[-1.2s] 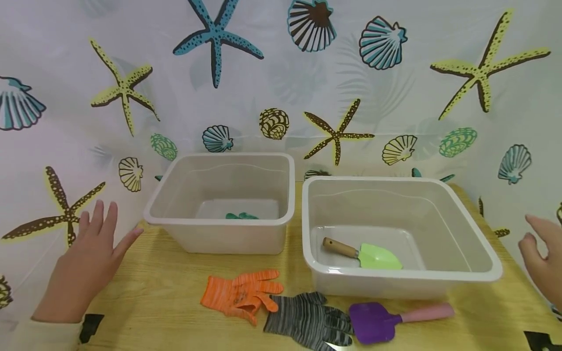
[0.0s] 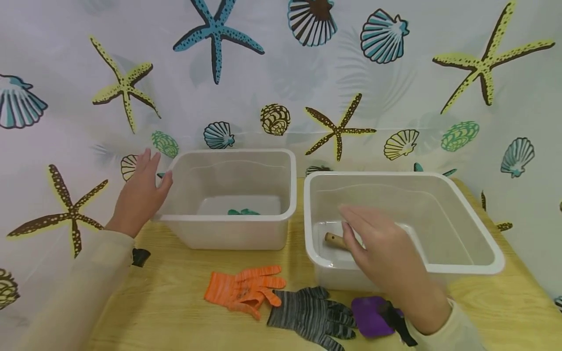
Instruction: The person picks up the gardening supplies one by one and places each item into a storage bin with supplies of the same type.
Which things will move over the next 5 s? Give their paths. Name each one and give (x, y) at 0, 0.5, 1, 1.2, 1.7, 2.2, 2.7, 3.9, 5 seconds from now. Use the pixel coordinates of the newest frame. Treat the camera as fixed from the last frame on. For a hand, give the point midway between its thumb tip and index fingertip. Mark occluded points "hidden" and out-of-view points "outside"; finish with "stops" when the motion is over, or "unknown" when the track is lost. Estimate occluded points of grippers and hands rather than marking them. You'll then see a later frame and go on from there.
smaller beige plastic bin: (228, 198) (228, 198) (228, 198) (228, 198) (231, 196) (231, 196) (232, 198) (232, 209) (232, 217)
left hand: (173, 164) (189, 162) (187, 163) (187, 164) (187, 170) (185, 169) (185, 170) (182, 181) (179, 189)
right hand: (341, 217) (276, 234) (250, 236) (254, 225) (258, 218) (259, 217) (260, 221) (261, 240) (260, 253)

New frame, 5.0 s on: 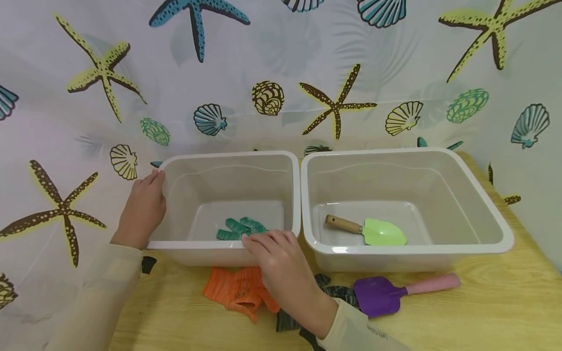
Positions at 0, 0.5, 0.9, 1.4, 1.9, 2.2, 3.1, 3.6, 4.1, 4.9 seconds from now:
orange glove: (241, 290) (241, 290) (241, 290) (241, 290) (241, 290) (241, 290) (241, 290) (241, 290) (252, 282) (250, 287)
right hand: (256, 244) (254, 243) (250, 244) (248, 250) (250, 252) (248, 262) (213, 286) stops

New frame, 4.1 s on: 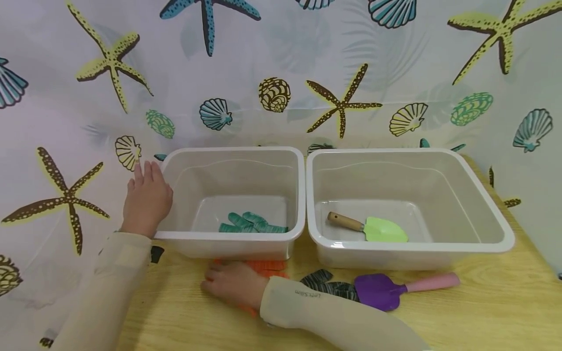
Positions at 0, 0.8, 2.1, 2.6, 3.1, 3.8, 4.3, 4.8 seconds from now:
orange glove: (266, 270) (265, 274) hidden (259, 299) (262, 299) (268, 305) (260, 310) (255, 301)

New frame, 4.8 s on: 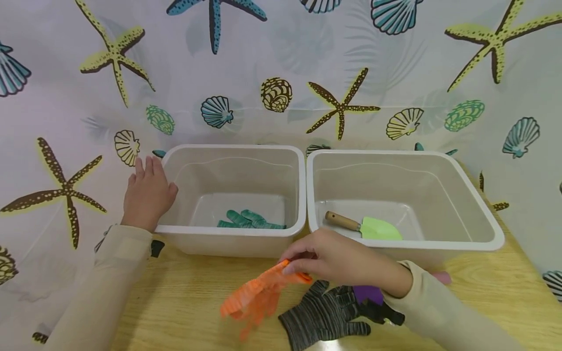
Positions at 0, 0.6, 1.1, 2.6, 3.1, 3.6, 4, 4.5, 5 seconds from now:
orange glove: (263, 292) (272, 259) (276, 216) (241, 163) (217, 160) (211, 162) (212, 170) (212, 181) (216, 190)
right hand: (284, 266) (295, 234) (304, 193) (261, 137) (234, 133) (223, 137) (220, 149) (219, 160) (223, 167)

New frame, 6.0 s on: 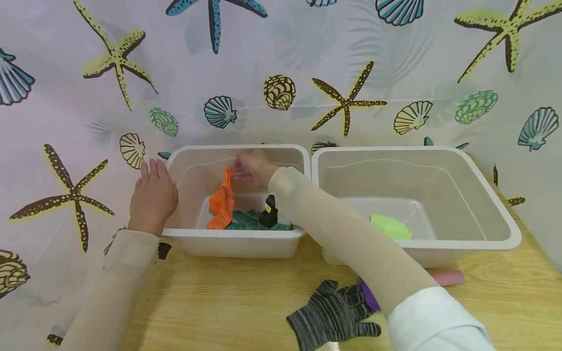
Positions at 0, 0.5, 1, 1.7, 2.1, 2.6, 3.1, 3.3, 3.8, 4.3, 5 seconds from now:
orange glove: (222, 204) (239, 204) stops
gray and black knit glove: (332, 316) (332, 316) (332, 316) (332, 316) (332, 316) (332, 316) (332, 316) (332, 316) (332, 316) (330, 326) (328, 296)
right hand: (240, 161) (235, 158) (224, 147) (232, 150) (254, 185) (271, 267) (277, 290) (282, 294) (287, 309) (290, 306) (290, 296)

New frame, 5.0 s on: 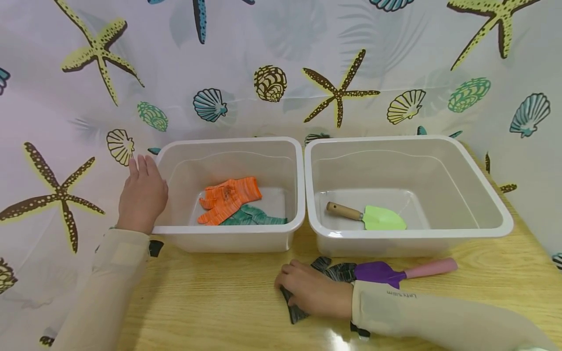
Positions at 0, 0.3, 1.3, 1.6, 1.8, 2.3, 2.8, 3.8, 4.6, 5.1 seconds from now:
gray and black knit glove: (321, 291) (319, 294) (320, 304) (309, 304) (300, 302) (282, 291) (271, 274) (241, 201) (235, 161) (221, 164)
right hand: (284, 290) (286, 291) (296, 289) (284, 279) (278, 274) (272, 263) (268, 244) (269, 162) (253, 136) (233, 141)

